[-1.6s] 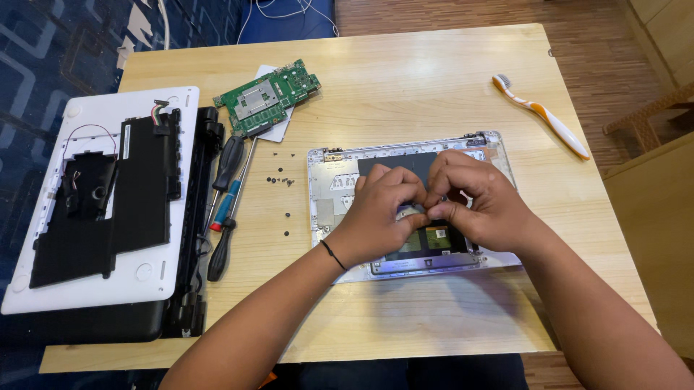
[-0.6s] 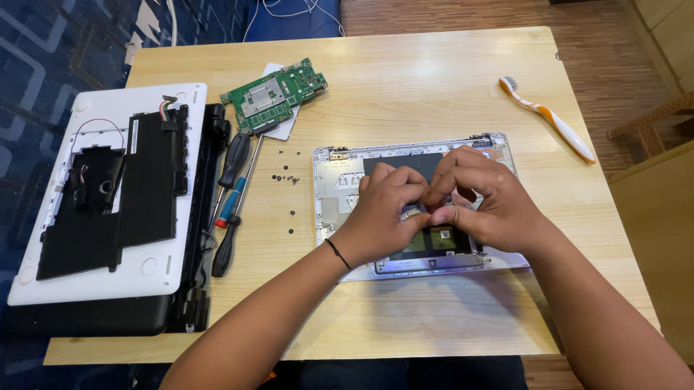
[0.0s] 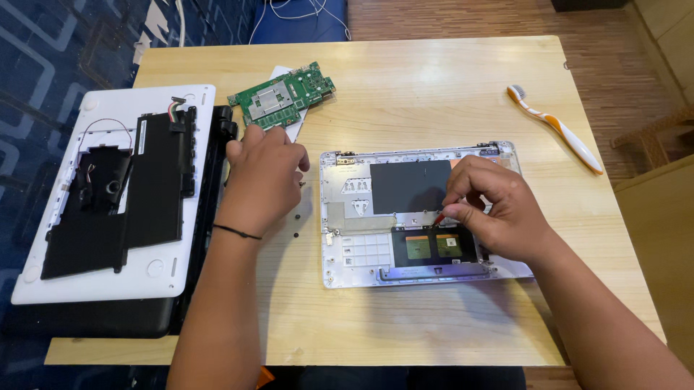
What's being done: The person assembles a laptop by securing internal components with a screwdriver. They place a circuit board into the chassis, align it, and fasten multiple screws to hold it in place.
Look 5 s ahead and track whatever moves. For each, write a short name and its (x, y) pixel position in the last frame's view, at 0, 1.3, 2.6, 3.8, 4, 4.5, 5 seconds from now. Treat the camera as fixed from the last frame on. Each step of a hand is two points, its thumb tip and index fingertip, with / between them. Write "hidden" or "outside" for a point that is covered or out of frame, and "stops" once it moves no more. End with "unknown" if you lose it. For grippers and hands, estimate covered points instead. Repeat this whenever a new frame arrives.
small red screwdriver: (439, 219) (452, 202) (455, 199) (454, 196) (456, 195) (472, 184) (469, 194)
left hand: (294, 179)/(301, 176) (304, 180)/(299, 178) (292, 170)/(289, 170) (303, 175)/(301, 177) (308, 173)/(303, 176) (400, 201)/(396, 190) (427, 202)/(421, 186)
right hand: (439, 207)/(448, 207) (455, 188)/(462, 188) (459, 186)/(466, 184) (458, 184)/(465, 184) (465, 180)/(470, 179) (492, 170)/(495, 166) (500, 193)/(506, 183)

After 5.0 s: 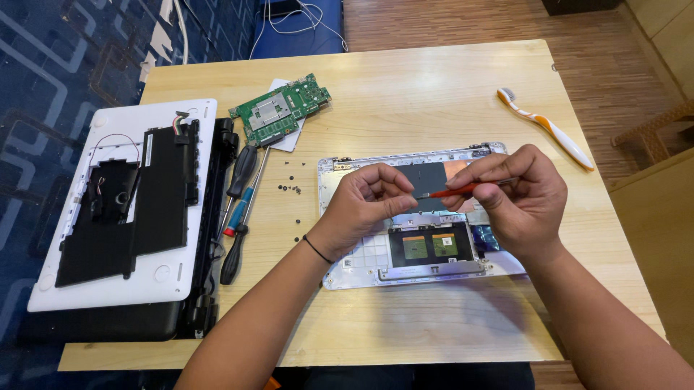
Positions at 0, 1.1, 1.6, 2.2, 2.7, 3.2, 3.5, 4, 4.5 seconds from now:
small red screwdriver: (455, 192) (441, 174) (445, 180) (448, 183) (449, 185) (462, 213) (468, 213) (467, 213) (468, 198)
tiny screw: (418, 197) (415, 178) (411, 186) (410, 188) (412, 186) hidden hidden hidden hidden
left hand: (417, 201)/(411, 186) (392, 193)/(401, 174) (400, 194)/(407, 177) (405, 190)/(409, 187) (404, 189)/(409, 184) (406, 211)/(422, 201) (412, 220)/(428, 216) (417, 223)/(431, 220) (471, 227)/(461, 217)
right hand: (483, 189)/(491, 180) (447, 167)/(457, 170) (454, 173)/(462, 177) (461, 178)/(469, 179) (464, 184)/(473, 184) (460, 204)/(477, 204) (468, 201)/(485, 206) (468, 203)/(484, 207) (453, 212)/(498, 214)

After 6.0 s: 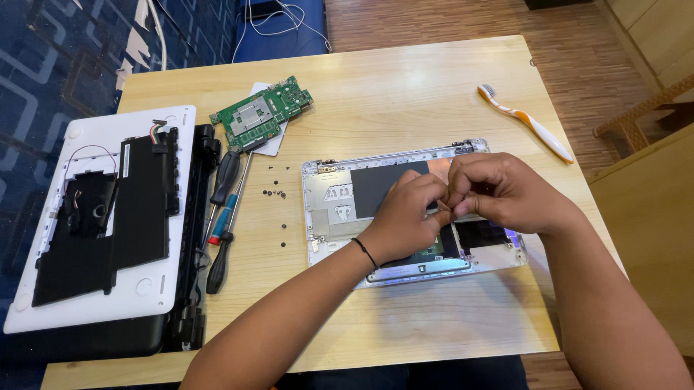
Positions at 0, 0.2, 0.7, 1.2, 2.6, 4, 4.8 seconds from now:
small red screwdriver: (452, 208) (460, 203) (454, 208) (453, 206) (453, 203) (453, 206) (454, 189)
left hand: (453, 214)/(443, 213) (458, 219)/(446, 210) (457, 222)/(441, 213) (460, 224)/(448, 211) (455, 228)/(440, 217) (449, 229)/(442, 218) (452, 210)/(447, 204)
right hand: (451, 205)/(464, 212) (441, 218)/(451, 206) (444, 220)/(453, 212) (452, 212)/(458, 209) (441, 209)/(452, 207) (445, 213)/(450, 210) (450, 182)/(455, 173)

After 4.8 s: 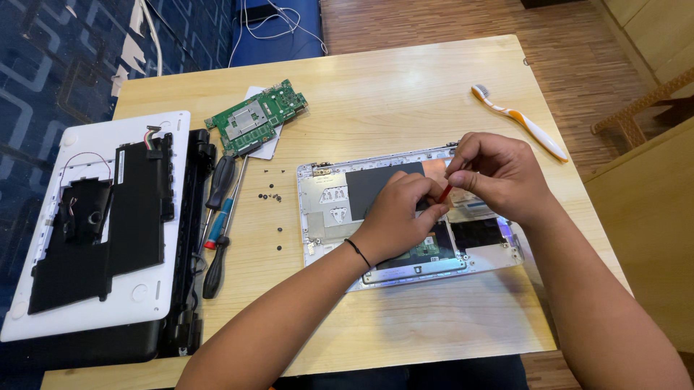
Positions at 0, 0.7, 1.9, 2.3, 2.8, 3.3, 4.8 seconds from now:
small red screwdriver: (448, 188) (456, 181) (453, 183) (452, 183) (451, 185) (452, 186) (462, 161)
right hand: (444, 182)/(448, 173) (463, 162)/(470, 158) (460, 166)/(465, 161) (458, 167)/(463, 161) (455, 169)/(461, 163) (453, 171)/(459, 164) (439, 179)/(443, 172)

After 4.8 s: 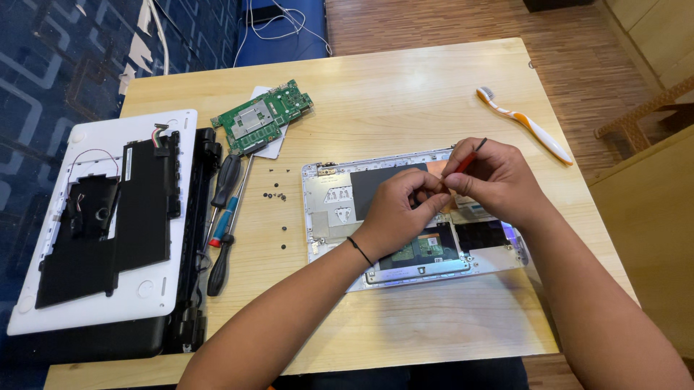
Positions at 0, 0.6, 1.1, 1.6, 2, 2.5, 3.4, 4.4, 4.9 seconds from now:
small red screwdriver: (465, 163) (508, 121) (495, 125) (518, 119) (515, 124) (520, 109) (500, 153) stops
green circuit board: (262, 116) (262, 116) (262, 116) (262, 116) (262, 116) (260, 113) (319, 115) (442, 199) (443, 201)
left hand: (446, 197)/(442, 194) (423, 195)/(434, 189) (418, 204)/(422, 180) (302, 172)/(311, 157) (302, 177)/(309, 173) (302, 122)/(279, 100) (317, 114)/(318, 134) (406, 224)/(429, 212) (423, 236)/(435, 220)
right hand: (442, 180)/(446, 173) (491, 122)/(496, 130) (479, 124)/(479, 131) (505, 112)/(508, 119) (489, 120)/(494, 130) (508, 122)/(509, 109) (507, 167)/(516, 168) (475, 231)/(482, 209) (479, 219)/(484, 203)

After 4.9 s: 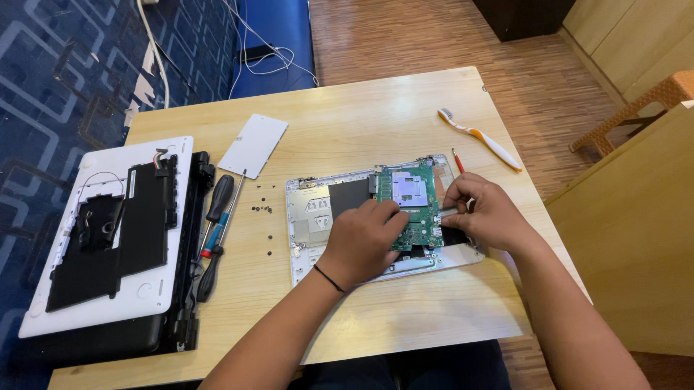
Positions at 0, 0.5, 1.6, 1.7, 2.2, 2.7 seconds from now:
green circuit board: (408, 205) (408, 180) (436, 169) (436, 168) (431, 170) (422, 148)
left hand: (393, 237)/(401, 221) (401, 200)/(400, 210) (423, 188)/(421, 196) (425, 192)/(425, 199) (423, 196)/(422, 204) (398, 173)/(395, 181)
right hand: (444, 221)/(447, 207) (440, 203)/(441, 196) (438, 198)/(444, 188) (438, 197)/(445, 187) (440, 194)/(458, 176) (436, 192)/(440, 188)

